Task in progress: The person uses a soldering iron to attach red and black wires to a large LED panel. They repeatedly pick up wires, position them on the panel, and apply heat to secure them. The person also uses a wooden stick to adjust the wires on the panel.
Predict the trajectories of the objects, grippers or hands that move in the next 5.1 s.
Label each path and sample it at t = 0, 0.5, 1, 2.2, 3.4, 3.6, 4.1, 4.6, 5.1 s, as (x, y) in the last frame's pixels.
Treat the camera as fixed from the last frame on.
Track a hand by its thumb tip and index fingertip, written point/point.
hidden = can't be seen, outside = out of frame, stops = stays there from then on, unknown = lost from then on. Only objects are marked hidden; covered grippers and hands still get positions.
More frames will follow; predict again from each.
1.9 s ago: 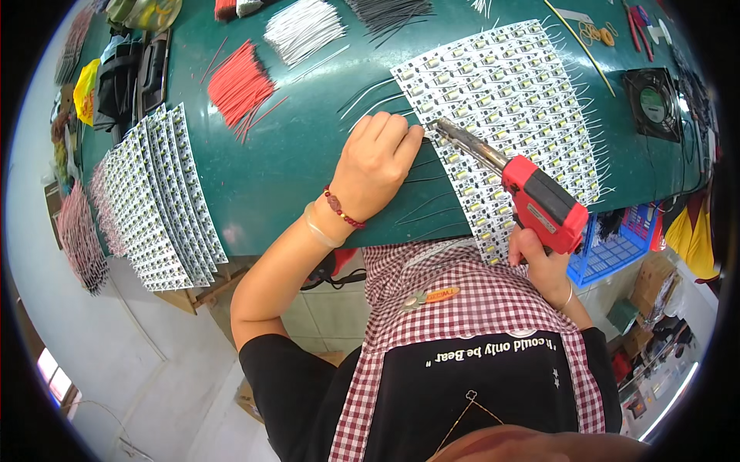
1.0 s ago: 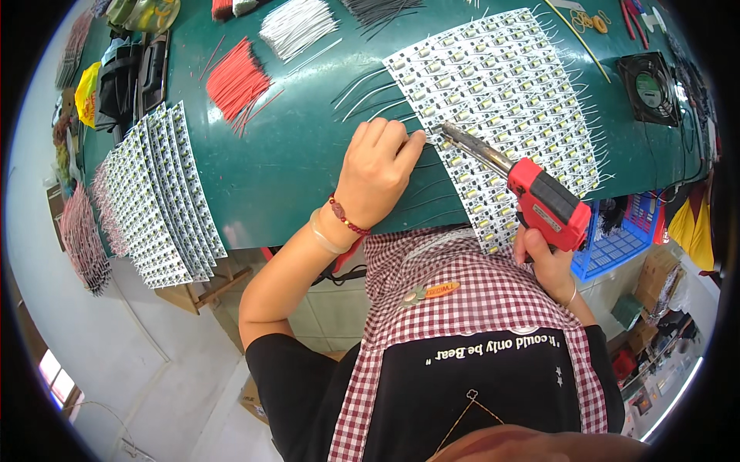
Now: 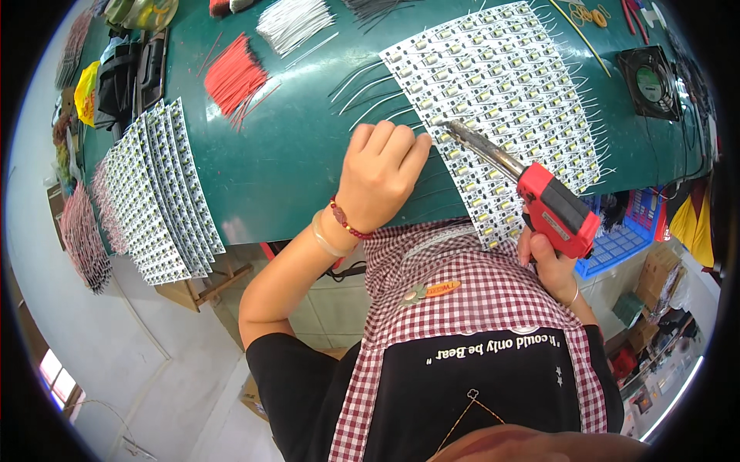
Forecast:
red soldering gun: (543, 194) (534, 204) (536, 207) (539, 225) (536, 236) (541, 236) (543, 241) (533, 241) (536, 240)
small bunch of white wires: (432, 139) (434, 144) (434, 145) (441, 160) (447, 174) (447, 174) (453, 186) (450, 179) (447, 176)
left hand: (412, 149)/(426, 138) (415, 154)/(429, 144) (414, 153)/(427, 145) (420, 170)/(435, 160) (425, 185)/(442, 174) (424, 185)/(440, 174) (427, 194)/(446, 186) (427, 189)/(446, 181) (430, 190)/(443, 177)
right hand: (531, 239)/(524, 205) (523, 243)/(518, 250) (526, 248)/(519, 249) (518, 261)/(516, 251) (522, 271)/(519, 263) (527, 273)/(521, 270) (524, 277)/(522, 272) (518, 277)/(517, 265) (517, 271)/(516, 258)

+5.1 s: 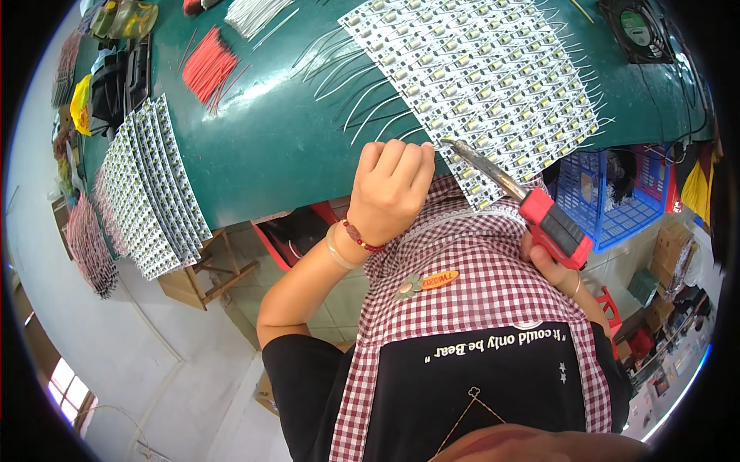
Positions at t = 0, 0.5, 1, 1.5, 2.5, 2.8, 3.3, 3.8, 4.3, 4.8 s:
red soldering gun: (541, 215) (545, 209) (546, 212) (537, 205) (548, 195) (550, 195) (544, 201) (536, 201) (544, 204) (549, 208)
left hand: (418, 163)/(430, 147) (395, 165)/(410, 149) (413, 174)/(429, 158) (411, 162)/(427, 148) (409, 153)/(421, 139) (406, 151)/(418, 138) (410, 162)/(426, 148) (409, 158)/(422, 148) (410, 157)/(422, 147) (416, 171)/(429, 158)
right hand: (523, 250)/(521, 236) (528, 251)/(525, 241) (531, 251)/(528, 242) (526, 246)/(524, 233) (528, 236)/(525, 228) (531, 235)/(529, 234) (531, 241)/(531, 237) (527, 239)/(525, 228) (530, 244)/(530, 236) (535, 246)/(537, 243)

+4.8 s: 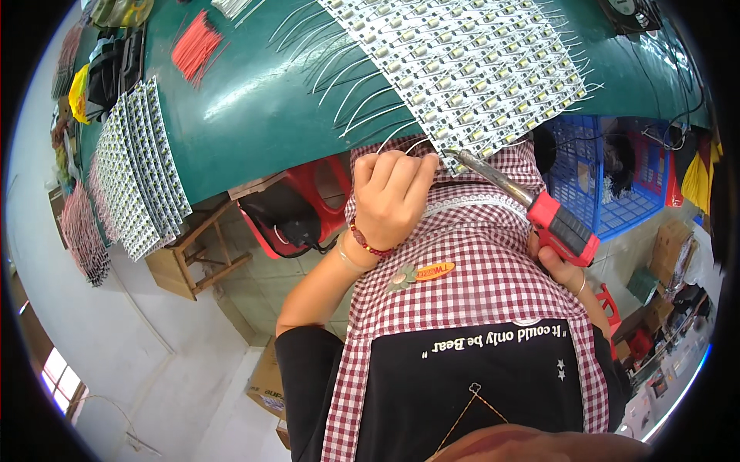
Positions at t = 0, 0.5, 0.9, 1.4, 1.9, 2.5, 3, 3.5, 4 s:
red soldering gun: (548, 216) (546, 220) (550, 219) (551, 226) (547, 228) (557, 221) (597, 158) (611, 93) (615, 80)
left hand: (417, 171)/(432, 158) (415, 168)/(432, 157) (417, 167)/(432, 156) (422, 177)/(436, 169) (421, 175)/(434, 167) (423, 175)/(434, 167) (346, 198)/(352, 191) (228, 57)/(216, 52) (231, 57)/(228, 55)
right hand: (532, 253)/(534, 249) (529, 257)/(533, 250) (533, 257)/(535, 253) (537, 261)/(542, 255) (533, 263)/(535, 250) (544, 259)/(539, 246) (600, 192)/(569, 159) (618, 131)/(582, 105) (626, 117)/(587, 89)

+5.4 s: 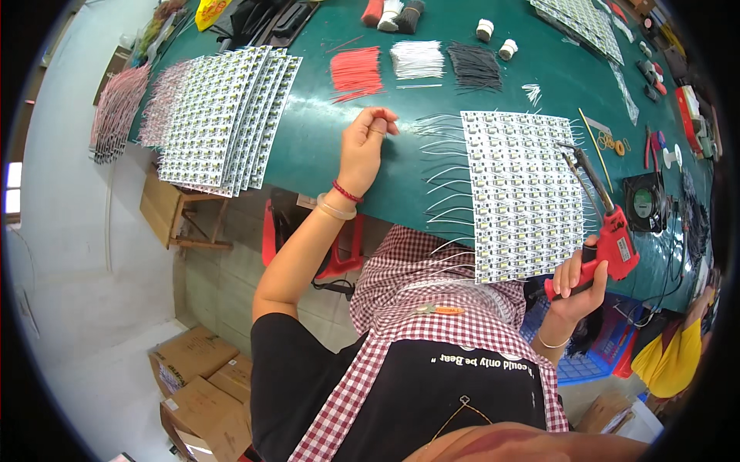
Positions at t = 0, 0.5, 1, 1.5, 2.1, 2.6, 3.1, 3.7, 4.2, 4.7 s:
red soldering gun: (610, 233) (561, 180) (543, 188) (541, 190) (578, 185) (547, 182) (543, 194) (546, 205) stops
small bunch of red wires: (385, 117) (506, 216) (506, 222) (506, 222) (439, 130) (467, 142) (469, 145) (472, 149) stops
left hand: (387, 118)/(398, 116) (496, 219)/(501, 218) (497, 224)/(500, 223) (494, 224)/(498, 218) (431, 130)/(436, 127) (448, 142)/(464, 134) (454, 147)/(466, 139) (458, 151)/(469, 142) stops
right hand: (610, 260)/(591, 237) (529, 219)/(538, 188) (512, 229)/(526, 214) (511, 230)/(522, 217) (562, 206)/(556, 188) (530, 205)/(532, 206) (527, 221)/(531, 215) (526, 232)/(532, 226) (534, 235)/(537, 231) (534, 235)/(534, 227)

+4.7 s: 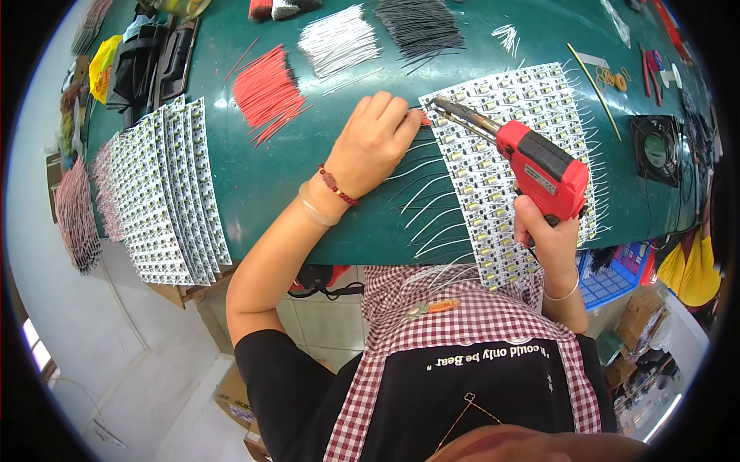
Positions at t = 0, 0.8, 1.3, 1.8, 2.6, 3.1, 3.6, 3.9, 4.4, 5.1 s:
red soldering gun: (530, 159) (541, 166) (537, 183) (538, 187) (544, 205) (538, 206) (539, 205) (546, 205) (551, 203) (556, 233)
small bunch of red wires: (422, 119) (425, 120) (434, 140) (434, 140) (440, 156) (441, 156) (440, 156) (441, 156) (441, 155) (446, 169)
left hand: (409, 127)/(416, 114) (410, 130)/(418, 115) (418, 146)/(426, 133) (420, 147)/(426, 135) (428, 164)/(433, 152) (427, 166)/(435, 151) (427, 165)/(433, 151) (428, 164)/(434, 151) (427, 163)/(434, 151) (416, 178)/(437, 161)
right hand: (517, 198)/(516, 185) (524, 207)/(526, 199) (523, 222)/(522, 209) (522, 226)/(523, 212) (526, 243)/(528, 229) (520, 245)/(523, 225) (525, 241)/(523, 228) (529, 242)/(529, 227) (534, 238)/(532, 219) (543, 268)/(533, 249)

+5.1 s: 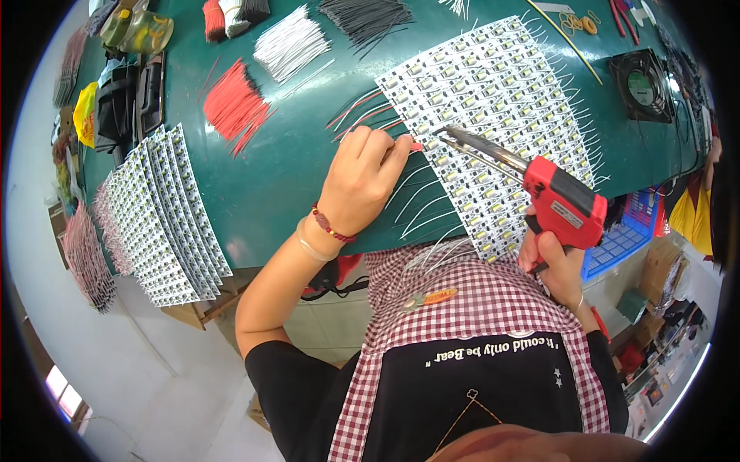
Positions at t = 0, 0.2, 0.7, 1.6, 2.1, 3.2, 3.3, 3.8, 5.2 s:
red soldering gun: (548, 193) (526, 188) (515, 189) (527, 203) (532, 206) (523, 213) (523, 214) (533, 212) (537, 223)
small bunch of red wires: (416, 146) (414, 146) (416, 145) (425, 156) (425, 155) (429, 163) (430, 163) (427, 163) (436, 177)
left hand: (388, 160)/(405, 139) (395, 160)/(407, 139) (394, 155)/(408, 137) (409, 169)/(414, 151) (408, 164)/(419, 149) (409, 177)/(422, 158) (409, 177)/(422, 158) (408, 173)/(419, 157) (416, 189)/(431, 174)
right hand: (539, 233)/(527, 213) (514, 232)/(511, 222) (509, 224)/(508, 232) (516, 242)/(512, 240) (518, 243)/(514, 234) (513, 247)/(510, 230) (512, 247)/(510, 231) (520, 251)/(517, 219) (523, 258)/(520, 257)

